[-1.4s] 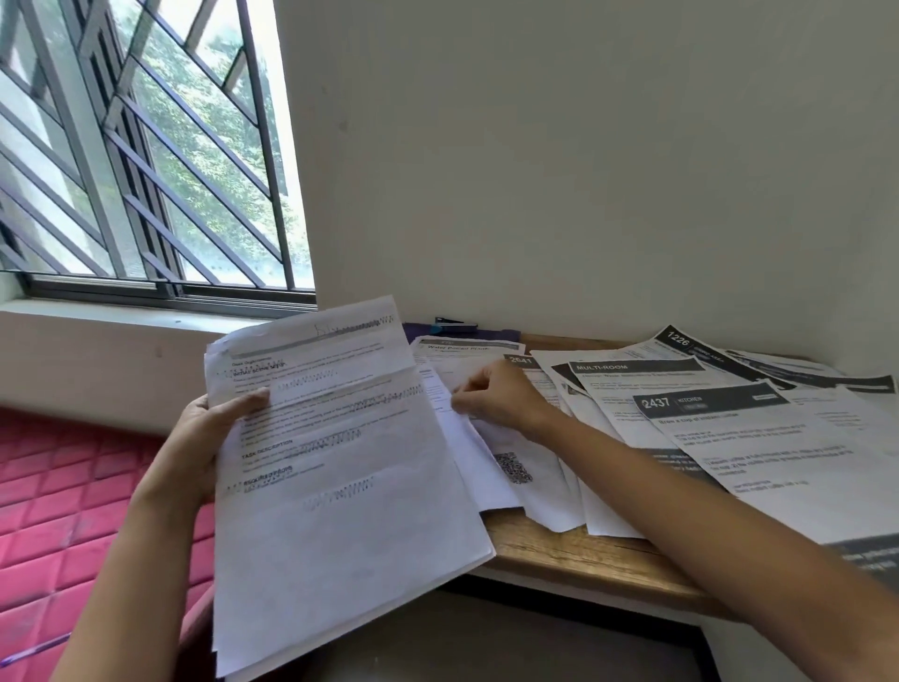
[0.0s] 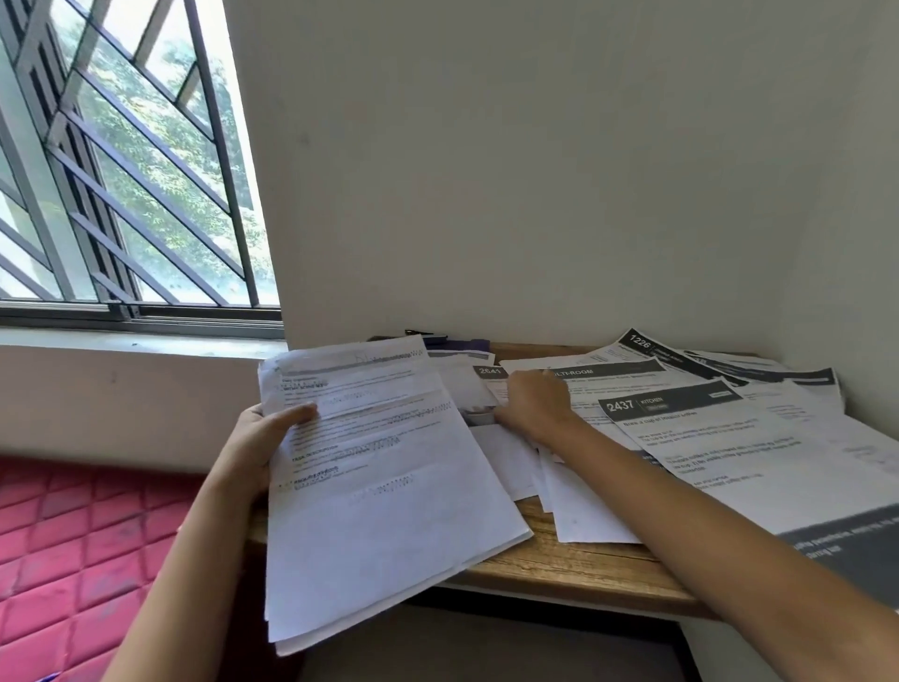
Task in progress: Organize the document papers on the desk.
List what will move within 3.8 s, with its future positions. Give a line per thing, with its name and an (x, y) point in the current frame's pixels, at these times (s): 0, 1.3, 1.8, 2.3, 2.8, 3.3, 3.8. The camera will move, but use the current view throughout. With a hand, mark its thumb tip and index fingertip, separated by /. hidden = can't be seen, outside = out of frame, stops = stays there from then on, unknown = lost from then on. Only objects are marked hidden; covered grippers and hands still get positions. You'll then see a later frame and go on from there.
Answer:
stack of scribbled printed papers: (379, 485) (377, 490) (378, 493) (380, 491) (370, 488) (321, 483) (340, 484)
2641 sheet with QR code: (513, 394) (517, 405) (543, 386) (498, 371) stops
left hand: (316, 410)/(316, 404) (316, 417)/(313, 406) (315, 417)/(313, 407) (314, 418)/(311, 407) (295, 415)/(293, 408) (243, 406)/(243, 400) (270, 402)/(269, 396)
right hand: (496, 404)/(512, 395) (498, 410)/(500, 401) (495, 403)/(524, 386) (512, 398)/(515, 378) (451, 377)/(450, 394) (451, 436)/(449, 402) (499, 398)/(510, 384)

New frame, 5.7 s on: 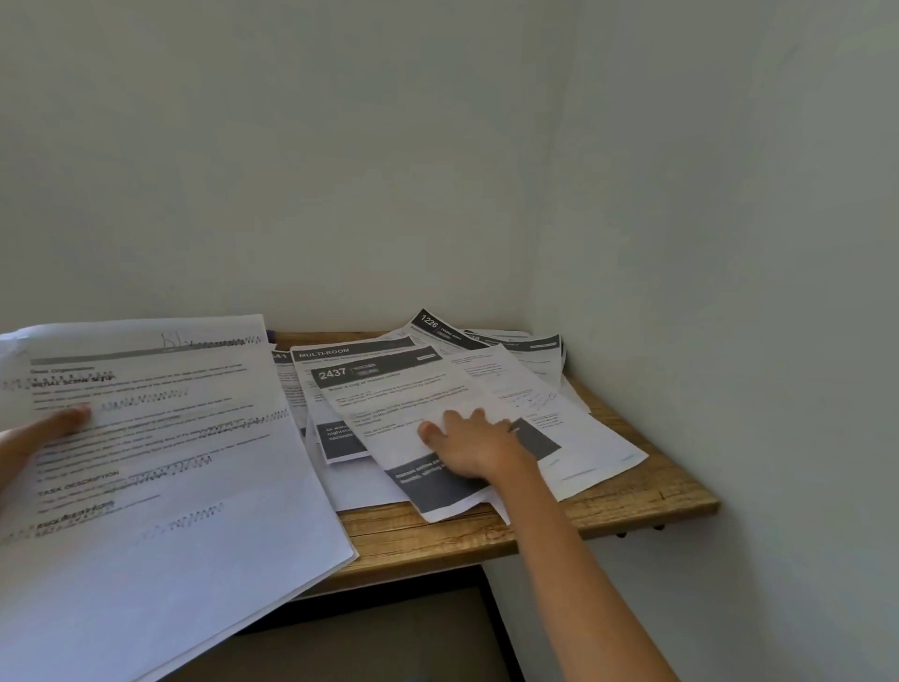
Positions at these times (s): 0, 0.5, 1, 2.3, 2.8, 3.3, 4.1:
white sheet with red handwriting: (541, 415) hidden hidden (502, 424) stops
sheet with printed photos: hidden hidden (546, 367) hidden hidden (516, 380) (516, 380)

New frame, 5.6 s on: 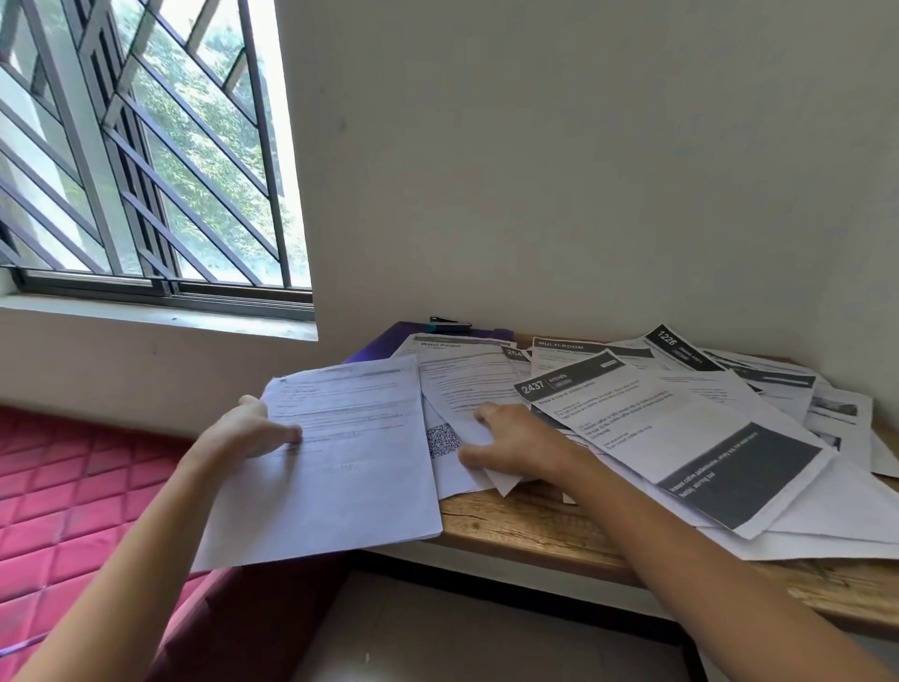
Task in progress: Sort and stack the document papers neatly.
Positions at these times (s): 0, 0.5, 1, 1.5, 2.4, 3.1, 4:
stack of scribbled printed papers: (334, 461) (351, 465) (360, 466) stops
bundle of white printed papers: (466, 401) (481, 412) (506, 408) (483, 412) (565, 361) (514, 333) (467, 412)
left hand: (297, 432)/(251, 416) (300, 423)/(257, 409) (431, 379)/(427, 361) (439, 401)/(432, 391) (426, 388)/(425, 388) (417, 278)/(443, 335) (416, 370)/(411, 353)
right hand: (457, 448)/(471, 418) (498, 415)/(507, 416) (548, 391)/(558, 331) (485, 493)/(466, 436) (620, 360)/(637, 380) (549, 380)/(547, 380) (509, 403)/(516, 351)

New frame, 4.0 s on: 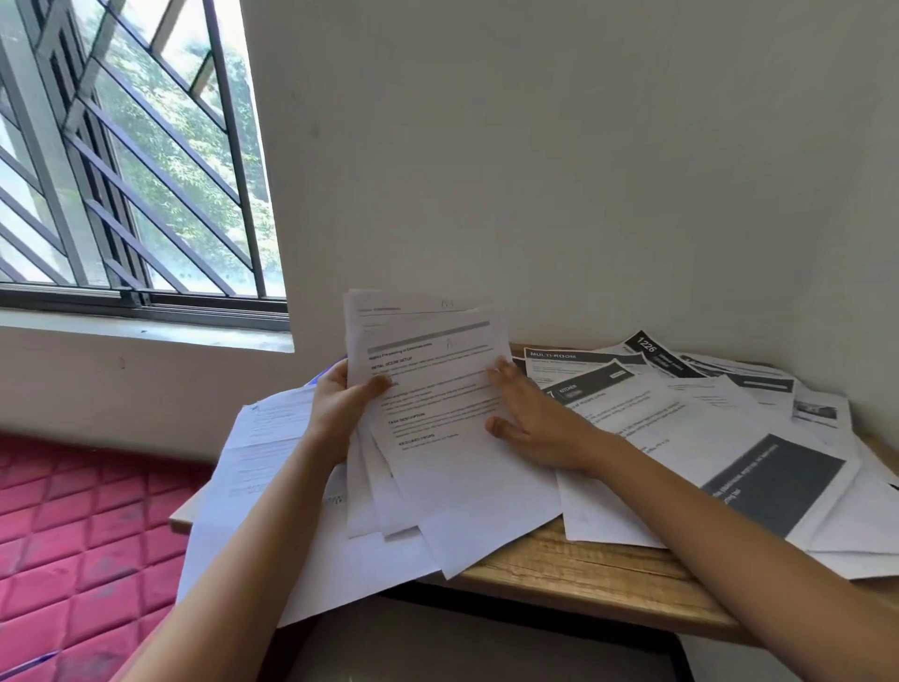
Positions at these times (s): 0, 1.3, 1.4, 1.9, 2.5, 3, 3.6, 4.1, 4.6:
bundle of white printed papers: (442, 429) (441, 430) (443, 431) (448, 430) (453, 435) (446, 419) (447, 303) (462, 320) (463, 457)
left hand: (388, 386)/(383, 368) (343, 349)/(370, 357) (347, 351)/(370, 358) (358, 351)/(365, 354) (349, 346)/(369, 352) (391, 375)/(390, 361) (392, 261)/(387, 256) (404, 329)/(395, 319) (391, 411)/(368, 391)
right hand: (485, 419)/(492, 364) (505, 393)/(516, 387) (501, 380)/(523, 378) (500, 372)/(503, 349) (499, 363)/(502, 348) (494, 351)/(501, 346) (526, 319)/(521, 312) (538, 325)/(535, 326) (535, 417)/(535, 410)

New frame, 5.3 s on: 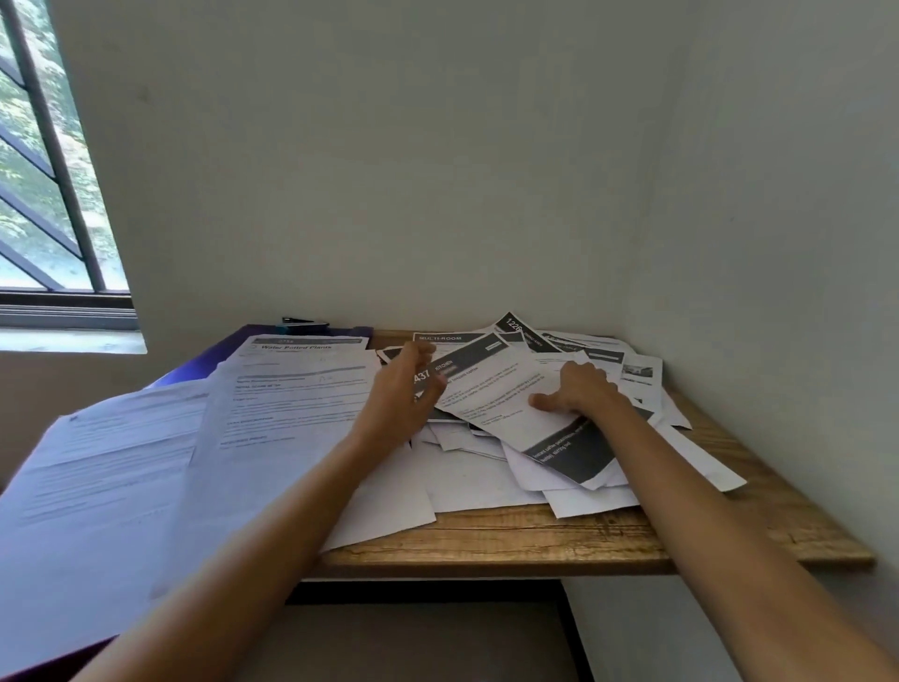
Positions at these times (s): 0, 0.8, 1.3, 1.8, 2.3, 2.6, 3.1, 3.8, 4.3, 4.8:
2437 Kitchen sheet: (520, 401) (503, 348) (432, 411) (428, 411) (434, 412) (428, 409) stops
Multi-room sheet: (442, 352) (442, 352) (442, 352) (442, 352) (442, 352) (442, 352) (442, 352) (490, 347) (484, 339) (477, 322)
white sheet with red handwriting: (562, 457) (562, 457) (562, 457) (585, 423) (553, 422) stops
left hand: (445, 377)/(433, 351) (408, 339)/(413, 365) (385, 378)/(385, 367) (385, 378)/(381, 366) (385, 375)/(383, 366) (380, 367)/(378, 361) (378, 364)/(377, 360) (374, 364)/(373, 361) stops
right hand: (523, 399)/(565, 381) (562, 351)/(562, 350) (522, 368)/(522, 365) (577, 407)/(615, 391) (541, 359)/(556, 365) (503, 362)/(539, 349) (510, 373)/(544, 352) (507, 379)/(545, 362) (492, 358)/(529, 350) (494, 325)/(506, 333)

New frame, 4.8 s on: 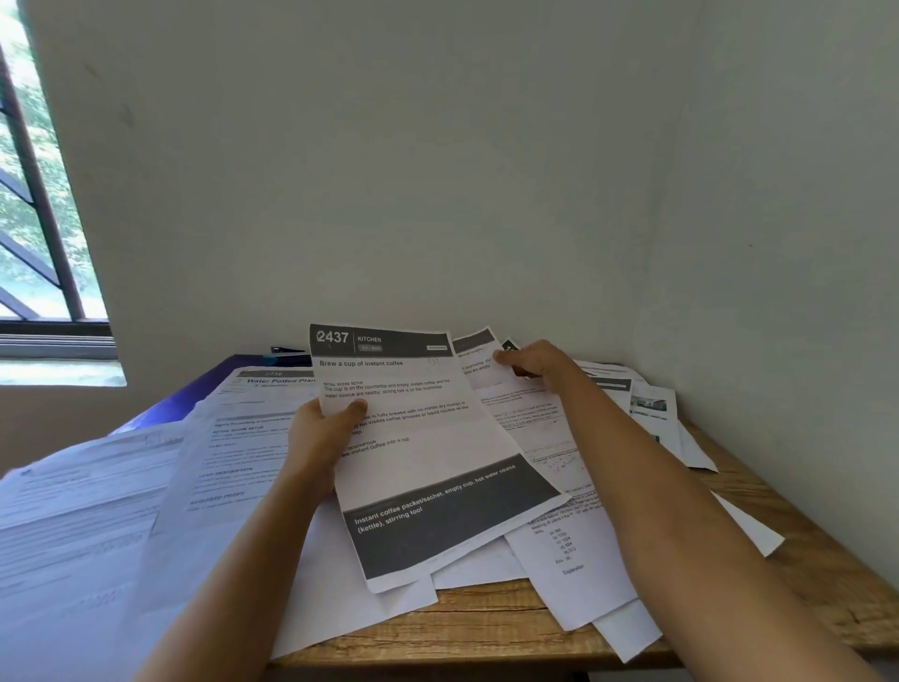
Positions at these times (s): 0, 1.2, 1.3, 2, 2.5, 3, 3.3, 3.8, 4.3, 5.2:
2437 Kitchen sheet: (424, 453) (428, 410) (425, 412) (439, 446) (446, 475) (444, 476) (445, 476) (447, 477) (445, 479) (444, 462)
Multi-room sheet: (480, 363) (521, 342) (507, 352) (446, 450) hidden hidden hidden hidden hidden hidden
single scribbled printed sheet: (695, 450) (695, 450) (695, 450) (695, 450) (695, 450) (695, 450) (695, 450) (603, 377) (605, 379) (618, 326)
left hand: (363, 402)/(360, 398) (351, 361)/(353, 357) (349, 363)/(349, 355) (362, 374)/(372, 387) (388, 411)/(391, 408) (391, 400)/(394, 402) (393, 400)/(397, 402) (393, 397)/(397, 400) (393, 400)/(397, 402) (383, 389)/(384, 390)
right hand: (496, 356)/(509, 365) (538, 298)/(544, 298) (526, 319)/(529, 318) (488, 374)/(488, 367) (514, 376)/(511, 382) (610, 379)/(625, 388) (626, 374)/(636, 381) (627, 389)/(634, 383) (635, 399)/(631, 398) (636, 306)/(646, 290)

